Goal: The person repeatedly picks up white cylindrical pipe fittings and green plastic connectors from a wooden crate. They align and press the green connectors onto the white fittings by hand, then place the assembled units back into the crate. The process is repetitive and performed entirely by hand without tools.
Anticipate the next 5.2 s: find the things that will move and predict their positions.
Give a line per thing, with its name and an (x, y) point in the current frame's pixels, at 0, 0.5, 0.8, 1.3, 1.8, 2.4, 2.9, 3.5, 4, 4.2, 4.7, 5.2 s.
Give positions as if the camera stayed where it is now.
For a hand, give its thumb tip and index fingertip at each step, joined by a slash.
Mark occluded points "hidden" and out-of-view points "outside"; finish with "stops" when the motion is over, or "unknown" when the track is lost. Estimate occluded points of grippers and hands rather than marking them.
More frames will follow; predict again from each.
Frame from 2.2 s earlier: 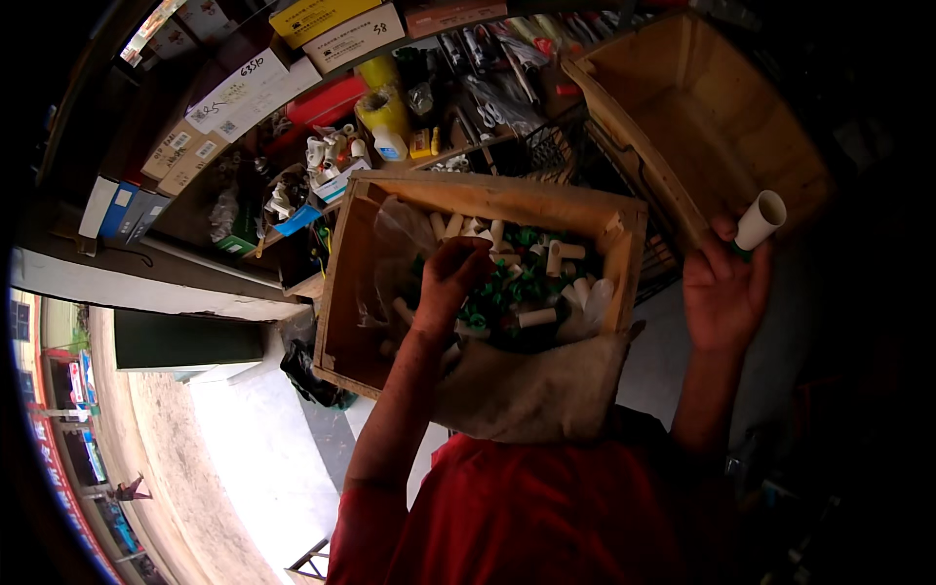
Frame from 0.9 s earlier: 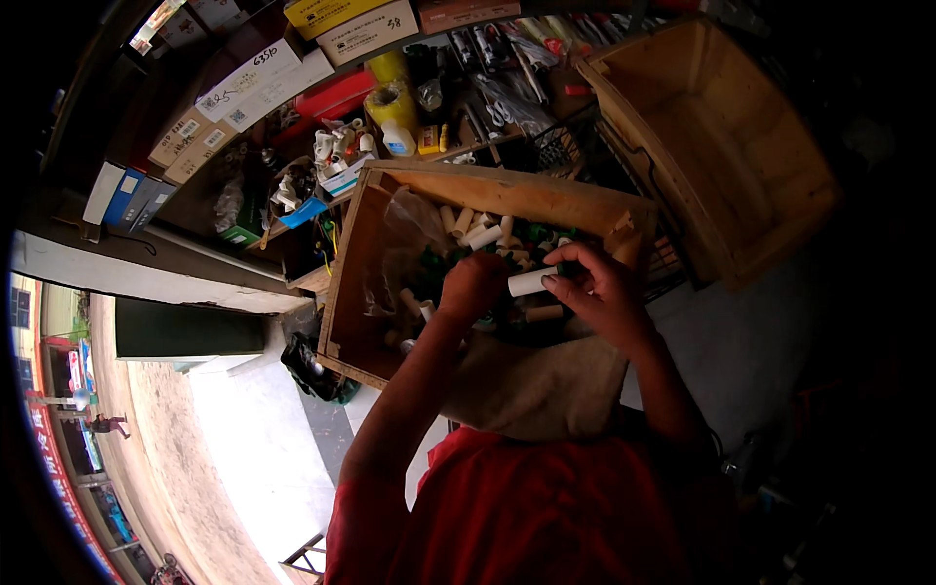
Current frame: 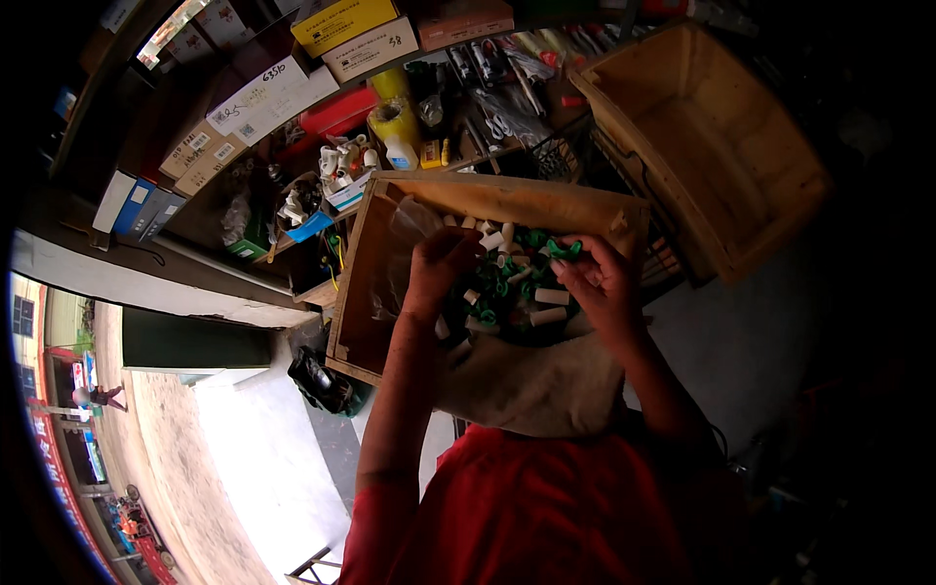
green plastic connector: (566, 252) (583, 243) (592, 239) (598, 231) (607, 231) (741, 206) (796, 229) (783, 235) (771, 240) (741, 239) (559, 241) (535, 251)
white cylindrical pipe fitting: hidden hidden hidden hidden hidden (503, 211) (483, 221) outside outside (565, 403) (506, 268) (510, 276)
left hand: (473, 241)/(478, 237) (507, 247)/(496, 225) (508, 246)/(499, 231) (524, 253)/(514, 240) (521, 252)/(519, 240) (504, 206)/(497, 197) (486, 224)/(491, 202) outside outside (538, 439)/(587, 382) (510, 283)/(511, 258) (513, 293)/(512, 263)
right hand: (557, 266)/(562, 244) (575, 257)/(577, 238) (584, 252)/(588, 232) (604, 243)/(601, 222) (609, 244)/(605, 221) (741, 227)/(746, 205) (792, 255)/(799, 222) (777, 263)/(779, 238) (768, 263)/(773, 236) (725, 259)/(733, 236) (557, 262)/(565, 235) (544, 268)/(548, 244)

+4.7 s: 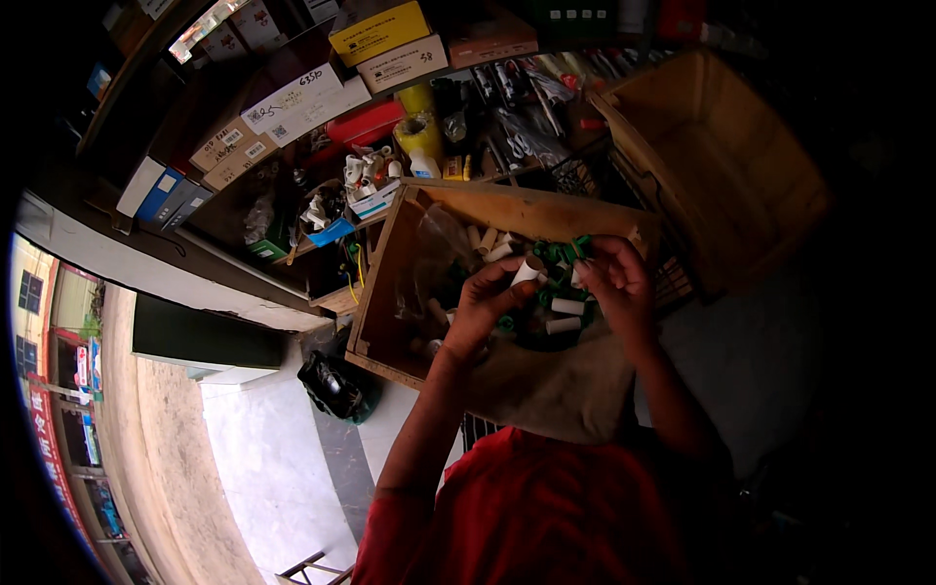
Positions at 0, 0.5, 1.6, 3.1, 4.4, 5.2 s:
green plastic connector: (579, 249) (556, 258) (549, 266) (539, 281) (532, 281) (532, 283)
white cylindrical pipe fitting: (528, 273) (531, 282) (530, 281) (522, 295) (515, 292) (523, 295)
left hand: (531, 288)/(533, 264) (533, 298)/(534, 270) (533, 296)/(534, 269) (525, 310)/(527, 287) (515, 297)/(528, 285) (525, 306)/(531, 291)
right hand: (577, 268)/(584, 244) (563, 275)/(568, 253) (556, 283)/(557, 261) (546, 296)/(550, 278) (544, 299)/(541, 275) (553, 290)/(547, 279)

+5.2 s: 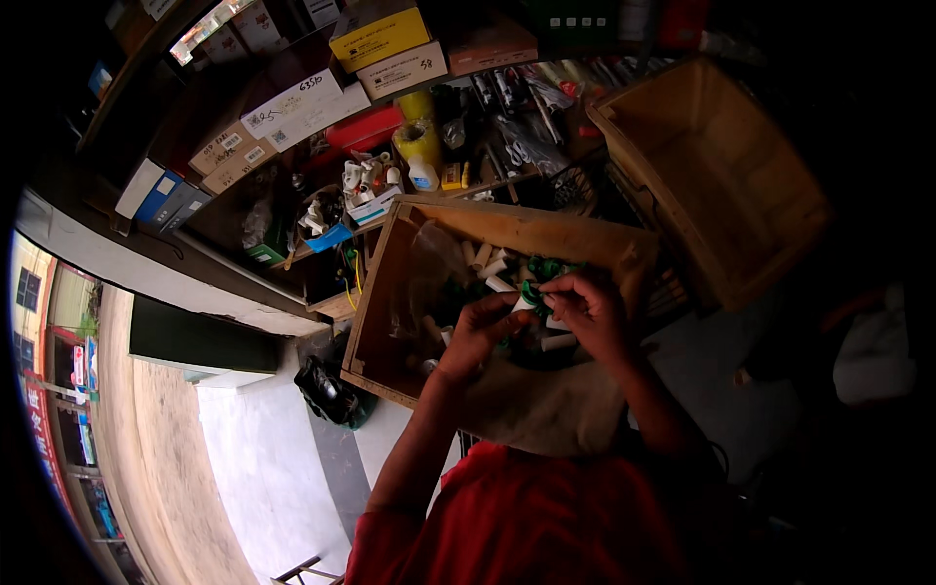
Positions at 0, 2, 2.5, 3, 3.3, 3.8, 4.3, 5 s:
green plastic connector: (531, 294) (553, 311) (543, 302) (530, 289) (541, 300) (537, 292) (564, 299) (564, 276)
white cylindrical pipe fitting: (522, 306) (533, 314) (525, 307) (515, 300) (526, 307) (522, 305) (546, 306) (540, 297)
left hand: (524, 317)/(530, 302) (536, 330)/(531, 303) (526, 317)/(521, 292) (523, 313)/(521, 293) (529, 322)/(528, 299) (531, 317)/(528, 294) (542, 324)/(540, 296) (544, 311)/(544, 292)
right hand: (552, 301)/(546, 291) (547, 297)/(554, 291) (543, 299)/(559, 306) (543, 299)/(543, 277) (544, 300)/(546, 283) (538, 304)/(542, 283) (553, 289)/(581, 309) (569, 288)/(569, 265)

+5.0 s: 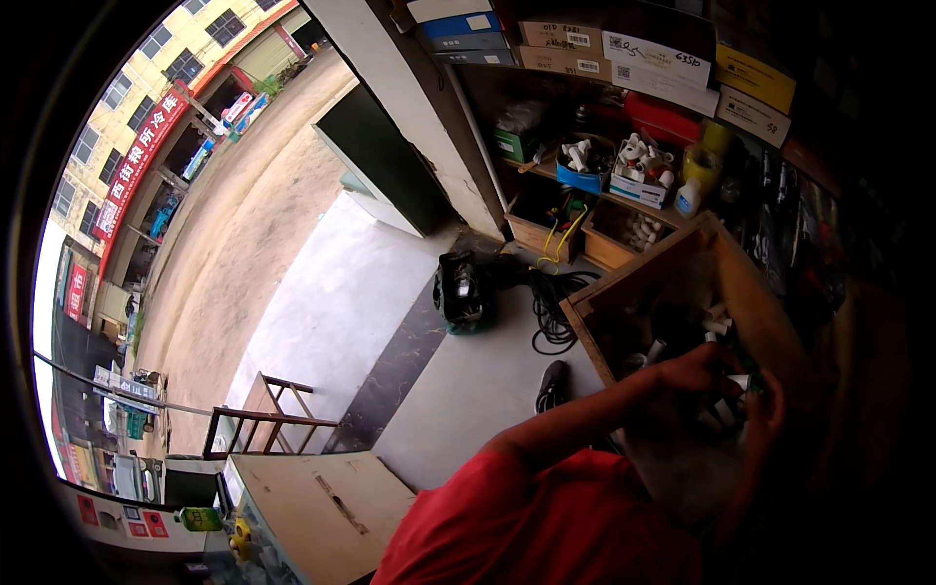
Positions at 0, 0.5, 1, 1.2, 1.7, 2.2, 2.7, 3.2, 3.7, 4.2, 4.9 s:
green plastic connector: (755, 382) (750, 389) (750, 383) (741, 393) (752, 383) (744, 392) (749, 368) (750, 387) (743, 369) (736, 395) hidden
white cylindrical pipe fitting: (739, 383) (734, 386) (731, 382) (728, 387) (733, 381) (730, 387) (735, 370) (734, 385) (733, 374) (725, 397) (737, 378)
left hand: (733, 395)/(742, 382) (728, 398)/(741, 382) (728, 394)/(736, 382) (721, 398)/(732, 380) (728, 395)/(736, 381) (724, 395)/(734, 380) (733, 383)/(742, 363) (728, 396)/(741, 379) (729, 385)/(734, 371) (721, 405)/(727, 388) (740, 392)/(748, 383)
right hand: (752, 393)/(762, 377) (758, 389)/(762, 378) (743, 396)/(757, 382) (741, 392)/(750, 403) (751, 386)/(759, 384) (746, 388)/(748, 404) (800, 391)/(796, 380) (744, 393)/(760, 382) (806, 395)/(833, 380) (803, 396)/(826, 384) (801, 397)/(826, 384)

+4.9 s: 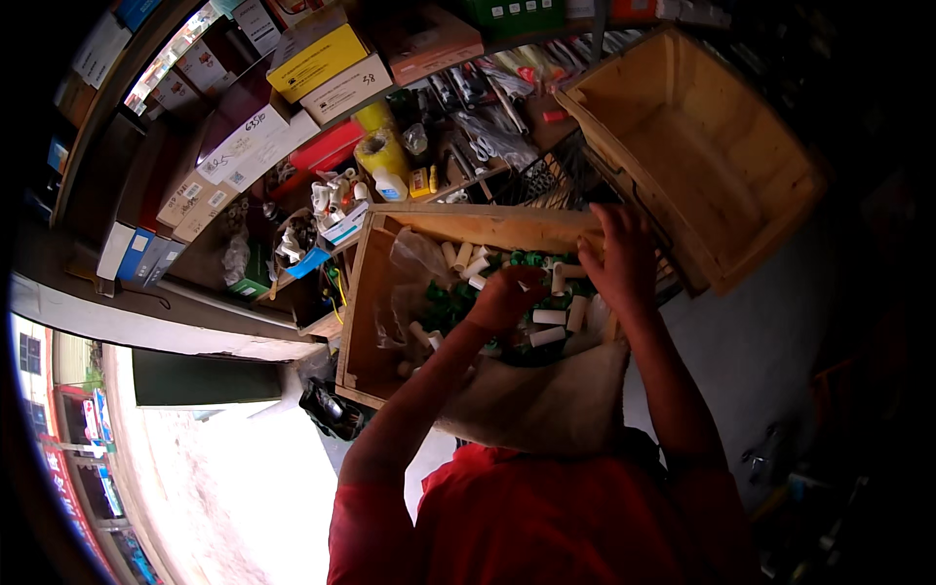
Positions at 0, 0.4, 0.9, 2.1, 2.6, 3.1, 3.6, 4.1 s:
white cylindrical pipe fitting: hidden hidden (479, 254) (507, 259) (509, 261) (500, 266) (500, 279) (474, 326)
left hand: (538, 292)/(540, 277) (487, 280)/(490, 274) (516, 295)/(506, 281) (515, 271)/(503, 255) (523, 276)/(503, 253) (510, 274)/(497, 263) (511, 289)/(503, 277) (491, 335)/(487, 321)

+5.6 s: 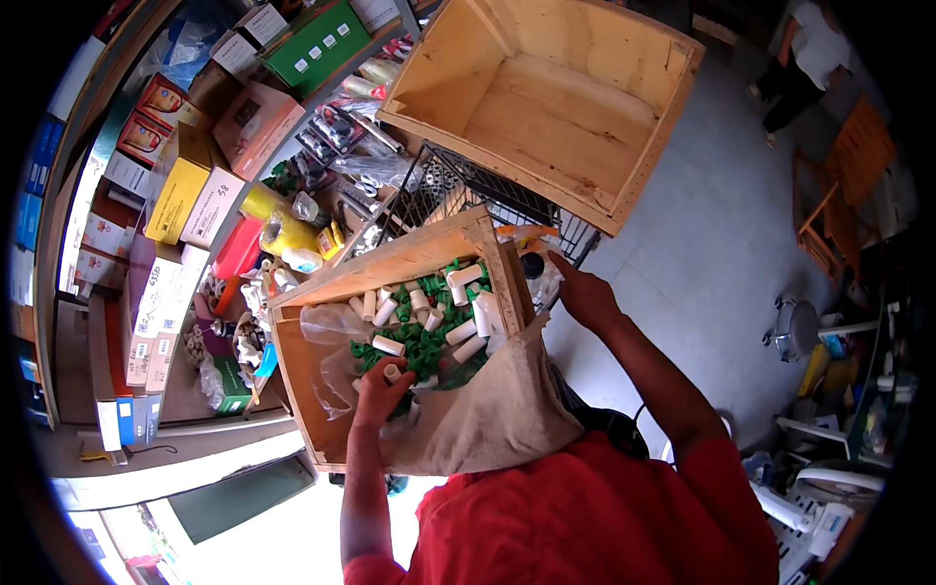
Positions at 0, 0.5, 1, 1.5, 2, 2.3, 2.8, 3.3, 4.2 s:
white cylindrical pipe fitting: (392, 373) (394, 373) (396, 369) (396, 367) (396, 367) (398, 366) (395, 364) (405, 338) (412, 338)
left hand: (411, 376)/(404, 367) (412, 376)/(404, 365) (414, 373)/(405, 362) (414, 373)/(406, 362) (415, 371)/(406, 360) (414, 371)/(406, 358) (416, 366)/(409, 355) (427, 335)/(422, 320) (430, 340)/(423, 324)
right hand: (568, 291)/(555, 261) (566, 309)/(556, 277) (564, 314)/(556, 282) (562, 326)/(553, 297) (563, 332)/(555, 298) (561, 317)/(558, 279) (560, 320)/(558, 287) (529, 265)/(518, 250) (424, 326)/(416, 309)

